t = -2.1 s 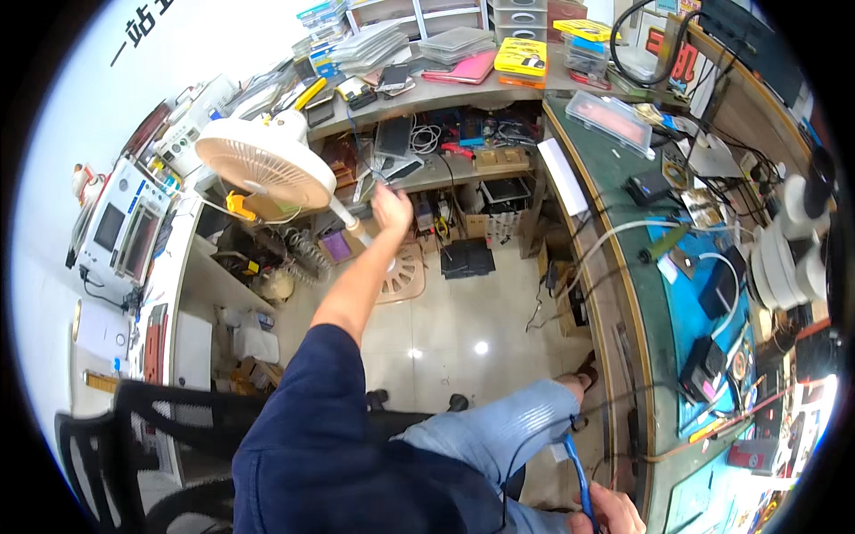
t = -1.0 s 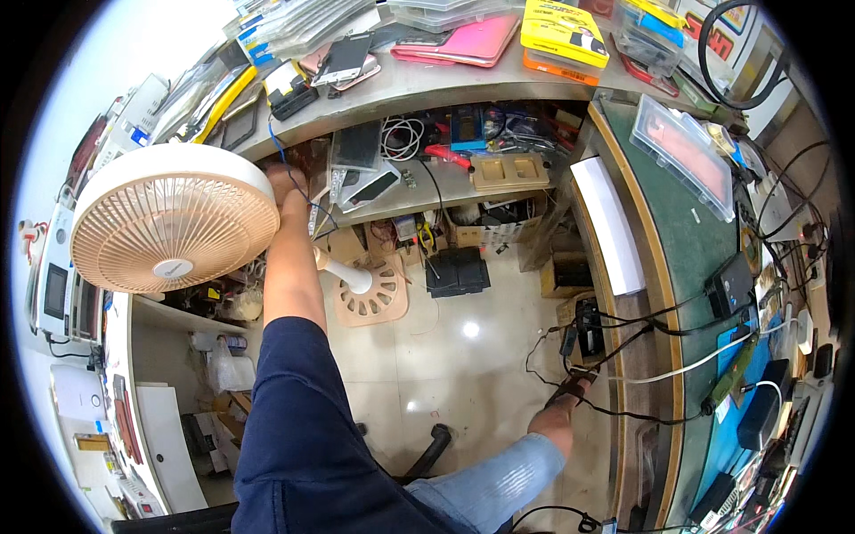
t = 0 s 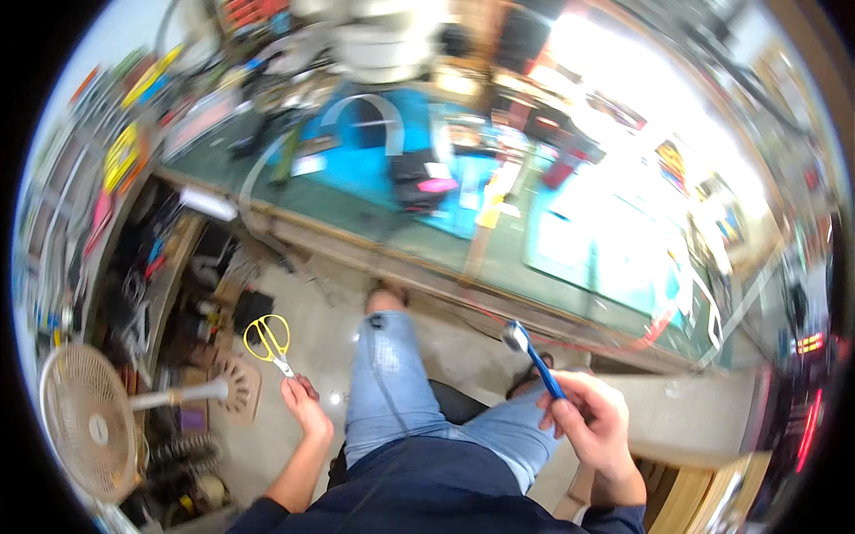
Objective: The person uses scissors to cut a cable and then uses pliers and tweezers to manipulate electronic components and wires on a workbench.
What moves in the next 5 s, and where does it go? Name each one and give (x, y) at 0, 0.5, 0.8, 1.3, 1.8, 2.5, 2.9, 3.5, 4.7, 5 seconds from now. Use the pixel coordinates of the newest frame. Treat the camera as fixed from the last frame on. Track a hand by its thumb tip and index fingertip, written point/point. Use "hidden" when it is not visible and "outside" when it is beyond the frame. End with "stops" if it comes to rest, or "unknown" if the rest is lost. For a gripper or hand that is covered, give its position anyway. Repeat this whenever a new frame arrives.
yellow-handled scissors: (274, 350) (609, 435) (584, 445) (574, 395) (557, 408) (535, 425) (579, 425) (582, 419) (573, 413) (572, 414)
blue toothbrush: (541, 366) (556, 417) (545, 441) (534, 414) (550, 413) (546, 406) (559, 400) (565, 409) stops
left hand: (288, 378)/(294, 373) (574, 445)/(568, 453) (557, 442)/(547, 443) (546, 422)/(550, 418) (536, 423)/(554, 413) (544, 416)/(547, 408) (569, 399)/(570, 399) (580, 400)/(580, 409) (568, 405)/(567, 410) (567, 407)/(566, 411)
right hand: (557, 405)/(549, 374) (561, 460)/(562, 443) (583, 469)/(598, 449) (580, 385)/(571, 391) (561, 376)/(558, 379) (548, 418)/(541, 420) (573, 420)/(580, 420) (574, 424)/(589, 420) (565, 413)/(578, 416) (563, 412)/(576, 416)

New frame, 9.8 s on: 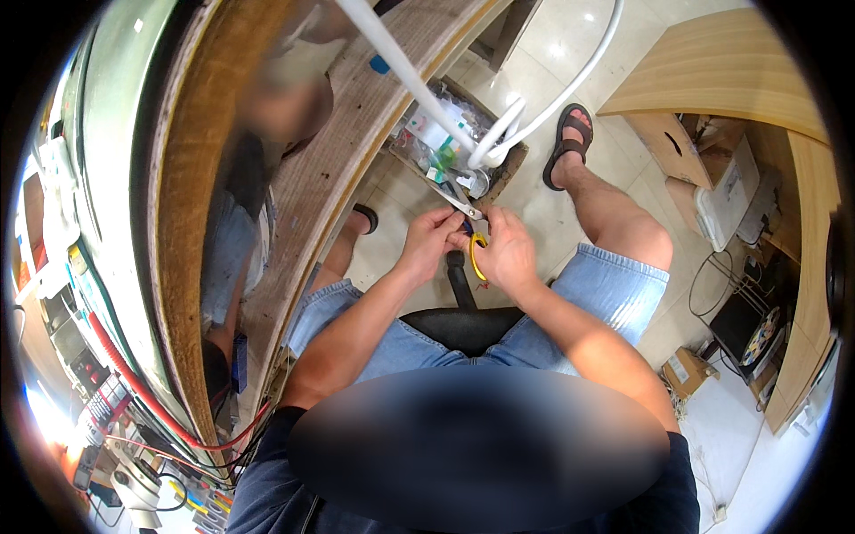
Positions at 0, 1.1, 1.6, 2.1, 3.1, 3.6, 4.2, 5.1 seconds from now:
blue toothbrush: (466, 227) (464, 228) (454, 210) (465, 226) (454, 209) (454, 219) (445, 217) (442, 214)
left hand: (459, 215)/(467, 214) (461, 218)/(469, 219) (458, 216)/(466, 214) (461, 217)/(469, 218) (460, 217)/(466, 214) (451, 213)/(453, 210) (441, 209)/(443, 204) (439, 209)/(440, 204)
right hand: (456, 237)/(486, 215) (458, 240)/(483, 217) (457, 231)/(488, 213) (451, 237)/(484, 216) (456, 227)/(488, 212) (447, 237)/(479, 217) (446, 236)/(472, 229) (447, 238)/(472, 242)

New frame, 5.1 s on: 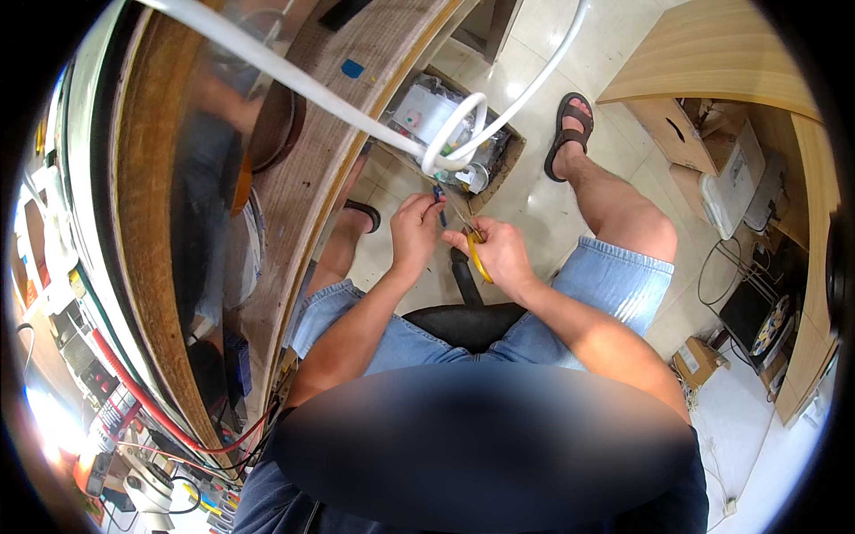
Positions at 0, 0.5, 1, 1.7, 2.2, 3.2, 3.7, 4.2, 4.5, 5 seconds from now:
blue toothbrush: (441, 211) (439, 199) (439, 200) (440, 200) (438, 199) (465, 219) stops
left hand: (437, 206)/(439, 200) (438, 205)/(436, 199) (436, 206)/(438, 199) (435, 206)/(436, 199) (432, 204)/(433, 195) (459, 215)/(467, 213) stops
right hand: (446, 235)/(472, 238) (447, 231)/(470, 233) (445, 233)/(472, 239) (446, 231)/(469, 240) (448, 231)/(470, 237) (448, 234)/(481, 207) stops

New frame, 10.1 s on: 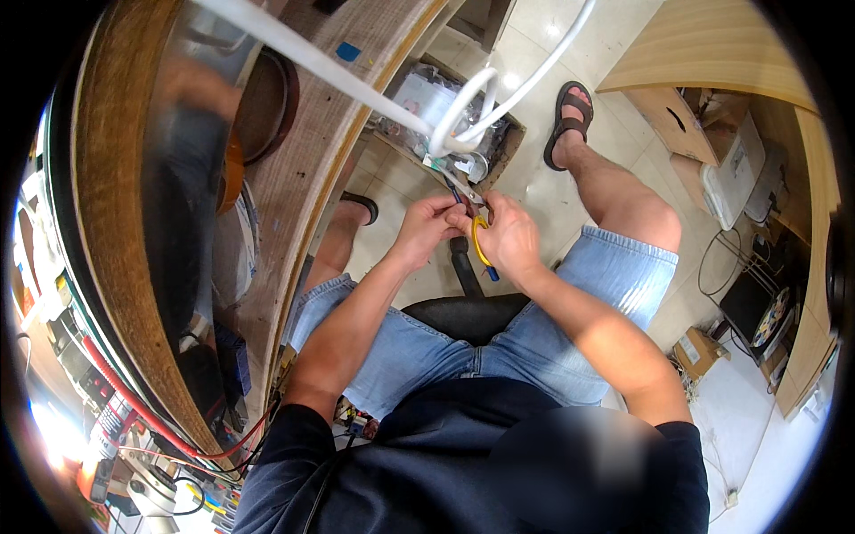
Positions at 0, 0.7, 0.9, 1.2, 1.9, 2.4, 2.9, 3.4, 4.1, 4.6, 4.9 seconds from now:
yellow-handled scissors: (478, 207) (482, 205) (477, 208) (477, 208) (478, 208) (478, 209) (482, 204) (477, 208) (473, 201) (485, 194) (528, 286)
blue toothbrush: (468, 215) (468, 222) (467, 216) (468, 216) (466, 214) (467, 216) (469, 220) (468, 218) (430, 215) (418, 198) (436, 187)
left hand: (461, 207)/(470, 204) (460, 205)/(469, 201) (460, 205)/(470, 202) (461, 207)/(471, 204) (458, 205)/(468, 202) (460, 205)/(469, 203) (462, 205)/(470, 202) (461, 207)/(470, 205) (449, 176)/(446, 182) (425, 144)/(423, 164) (442, 136)/(438, 159)
right hand: (453, 218)/(487, 200) (459, 211)/(491, 198) (454, 218)/(488, 200) (454, 219)/(488, 202) (455, 216)/(488, 200) (454, 219)/(487, 203) (458, 212)/(491, 198) (455, 219)/(488, 205) (471, 220)/(487, 188) (481, 198)/(499, 171) (530, 299)/(540, 254)

